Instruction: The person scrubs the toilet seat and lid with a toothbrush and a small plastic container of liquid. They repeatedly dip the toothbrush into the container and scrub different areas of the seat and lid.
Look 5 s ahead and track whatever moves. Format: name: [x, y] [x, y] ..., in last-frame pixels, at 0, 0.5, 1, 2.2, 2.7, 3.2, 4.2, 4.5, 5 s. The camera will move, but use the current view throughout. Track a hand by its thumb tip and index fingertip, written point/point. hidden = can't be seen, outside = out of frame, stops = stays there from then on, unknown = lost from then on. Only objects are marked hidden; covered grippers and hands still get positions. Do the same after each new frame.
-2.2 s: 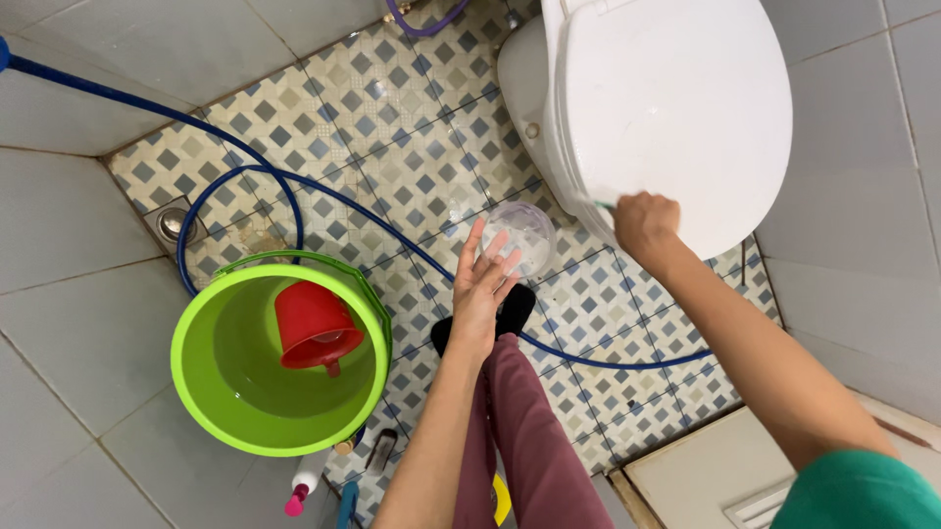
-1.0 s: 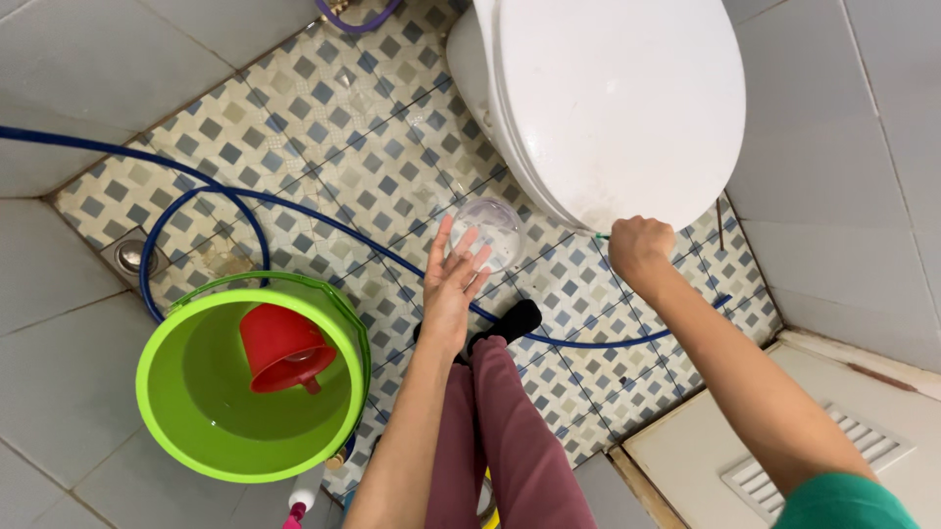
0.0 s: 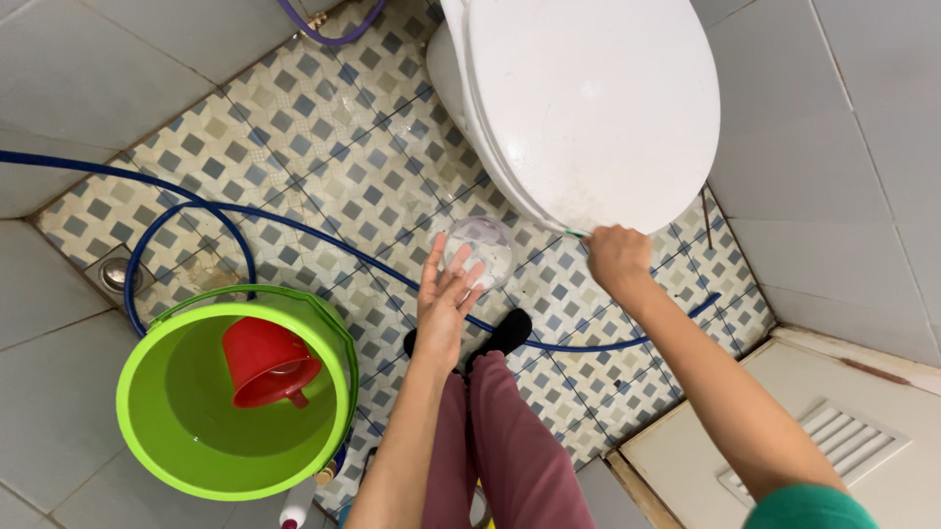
small clear plastic container: [478, 253] [492, 256] [517, 265] [603, 270] [616, 265] [631, 252] [640, 216] [638, 201] [642, 187]
green and white toothbrush: [578, 235] [596, 231] [585, 227] [677, 216] [681, 206] [697, 192] [721, 167] [673, 192] [698, 191]
left hand: [464, 271]/[443, 236] [477, 276]/[454, 241] [501, 284]/[479, 250] [590, 292]/[563, 262] [604, 286]/[576, 256] [623, 274]/[591, 243] [627, 236]/[600, 203] [624, 219]/[600, 186] [628, 202]/[602, 173]
right hand: [587, 242]/[603, 253] [609, 240]/[622, 246] [593, 231]/[612, 241] [698, 225]/[699, 222] [701, 207]/[704, 206] [703, 192]/[721, 187] [720, 169]/[738, 164] [689, 192]/[708, 189] [707, 204]/[728, 199]

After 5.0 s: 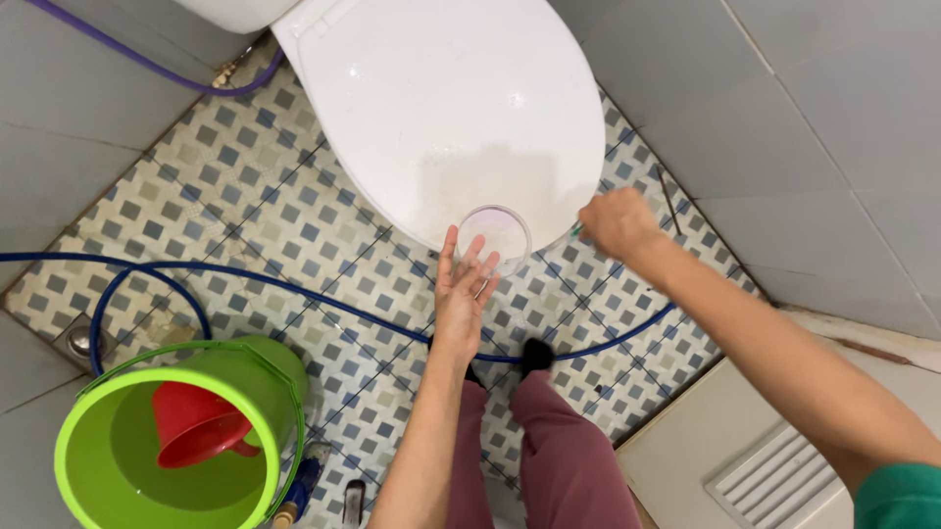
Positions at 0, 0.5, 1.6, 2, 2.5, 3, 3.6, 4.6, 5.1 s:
small clear plastic container: [493, 241] [510, 243] [543, 224] [547, 218] [548, 207] [565, 180] [615, 140] [606, 147] [574, 170]
green and white toothbrush: [578, 226] [579, 215] [594, 184] [590, 185] [598, 186] [642, 166] [692, 125] [637, 153] [619, 143]
left hand: [475, 260]/[454, 228] [493, 263]/[470, 231] [533, 249]/[499, 226] [539, 245]/[501, 225] [539, 234]/[504, 211] [552, 207]/[519, 179] [602, 168]/[569, 136] [609, 176]/[561, 162] [572, 198]/[529, 183]
right hand: [588, 240]/[610, 232] [599, 204]/[605, 202] [602, 170]/[608, 162] [603, 180]/[618, 165] [609, 175]/[620, 171] [663, 168]/[663, 171] [714, 141]/[726, 136] [642, 154]/[641, 167] [615, 143]/[617, 151]

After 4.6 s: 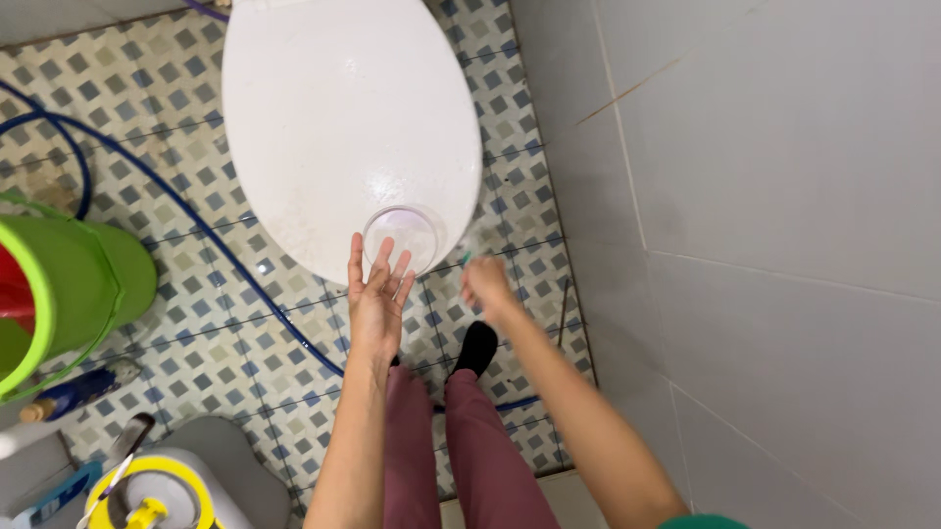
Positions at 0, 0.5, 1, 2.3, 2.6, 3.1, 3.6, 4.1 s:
small clear plastic container: [400, 241] [366, 247] [337, 249] [312, 261] [334, 252] [374, 234] [405, 227] [409, 196]
green and white toothbrush: [466, 260] [455, 244] [454, 232] [426, 258] [429, 271] [447, 268] [466, 245] [471, 234]
left hand: [382, 266]/[357, 235] [345, 270]/[324, 240] [314, 272]/[297, 239] [290, 284]/[274, 253] [311, 276]/[293, 243] [356, 259]/[333, 229] [388, 250]/[364, 222] [392, 220]/[368, 193]
right hand: [471, 263]/[463, 273] [452, 242]/[448, 250] [444, 230]/[440, 235] [418, 258]/[412, 261] [419, 268]/[416, 269] [441, 263]/[438, 270] [461, 252]/[457, 257] [463, 238]/[459, 245]

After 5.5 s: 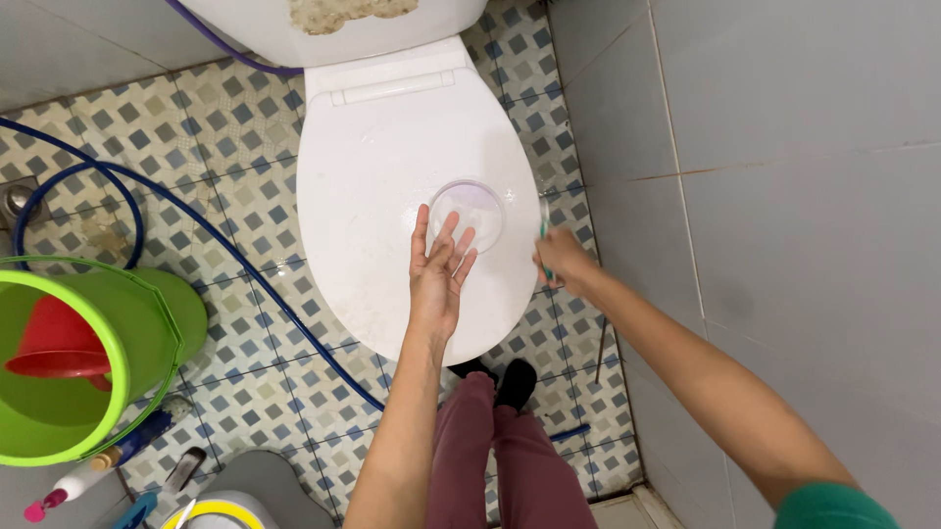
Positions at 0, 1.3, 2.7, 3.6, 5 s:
small clear plastic container: [466, 216] [458, 211] [495, 184] [467, 186] [447, 178]
green and white toothbrush: [545, 234] [552, 232] [556, 251] [544, 198] [495, 106]
left hand: [446, 241]/[424, 208] [441, 237]/[417, 207] [489, 209]/[451, 192] [461, 213]/[425, 197] [440, 206]/[407, 189]
right hand: [537, 242]/[535, 252] [548, 237]/[548, 248] [549, 261]/[548, 268] [542, 205]/[539, 213] [497, 119]/[497, 128]

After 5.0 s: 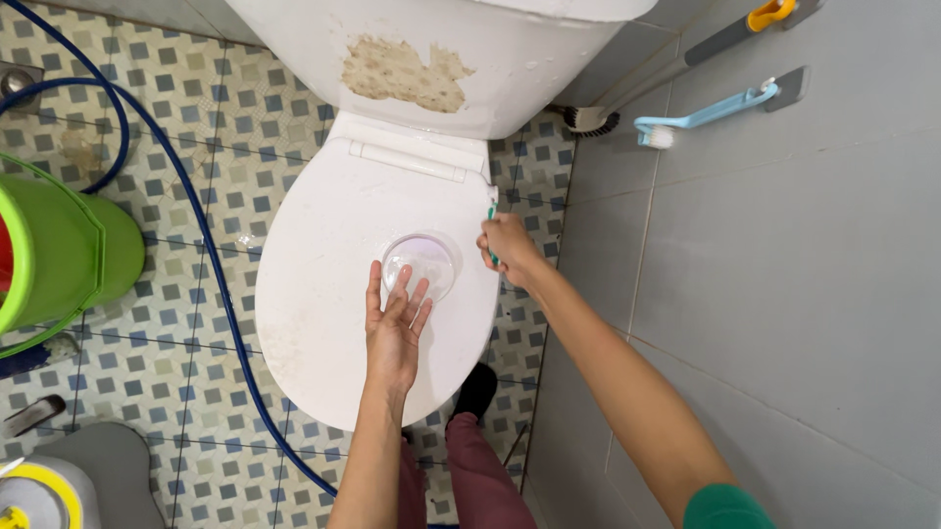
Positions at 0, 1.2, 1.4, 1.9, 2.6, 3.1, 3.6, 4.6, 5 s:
small clear plastic container: [418, 270] [414, 265] [417, 266] [424, 264] [434, 274] [430, 280] [425, 283] [401, 323] [378, 337]
green and white toothbrush: [491, 219] [501, 223] [499, 181] [501, 196] [503, 245] [504, 240] [498, 223] [502, 263] [506, 280]
left hand: [399, 295]/[377, 263] [395, 290]/[373, 258] [399, 292]/[376, 260] [404, 291]/[382, 259] [417, 300]/[392, 266] [412, 306]/[389, 273] [408, 311]/[383, 276] [383, 351]/[359, 319] [359, 365]/[338, 330]
right hand: [488, 230]/[485, 239] [507, 242]/[508, 215] [507, 210]/[510, 184] [512, 220]/[511, 194] [503, 262]/[501, 259] [504, 267]/[506, 264] [493, 247]/[497, 228] [496, 277]/[501, 279] [500, 291]/[508, 304]

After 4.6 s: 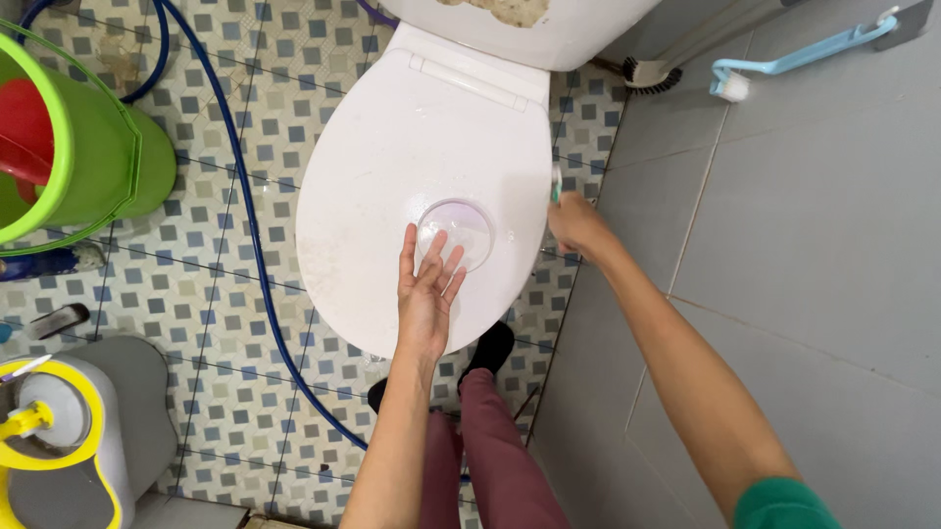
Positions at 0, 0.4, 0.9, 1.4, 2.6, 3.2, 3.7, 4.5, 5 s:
small clear plastic container: [454, 235] [430, 246] [425, 251] [420, 257] [386, 289] [348, 331] [314, 363] [327, 379] [345, 377]
green and white toothbrush: [556, 195] [558, 213] [554, 224] [547, 237] [529, 278] [496, 333] [495, 353] [494, 360] [490, 373]
left hand: [435, 259]/[411, 228] [410, 271]/[389, 235] [403, 274]/[384, 237] [398, 281]/[377, 245] [363, 314]/[344, 274] [324, 357]/[308, 315] [292, 394]/[274, 351] [305, 410]/[285, 370] [325, 408]/[303, 369]
right hand: [549, 208]/[552, 213] [550, 223]/[556, 239] [546, 236]/[543, 246] [532, 245]/[534, 259] [521, 288]/[517, 298] [487, 340]/[484, 342] [493, 344]/[491, 349] [494, 351]/[493, 359] [495, 381]/[500, 397]

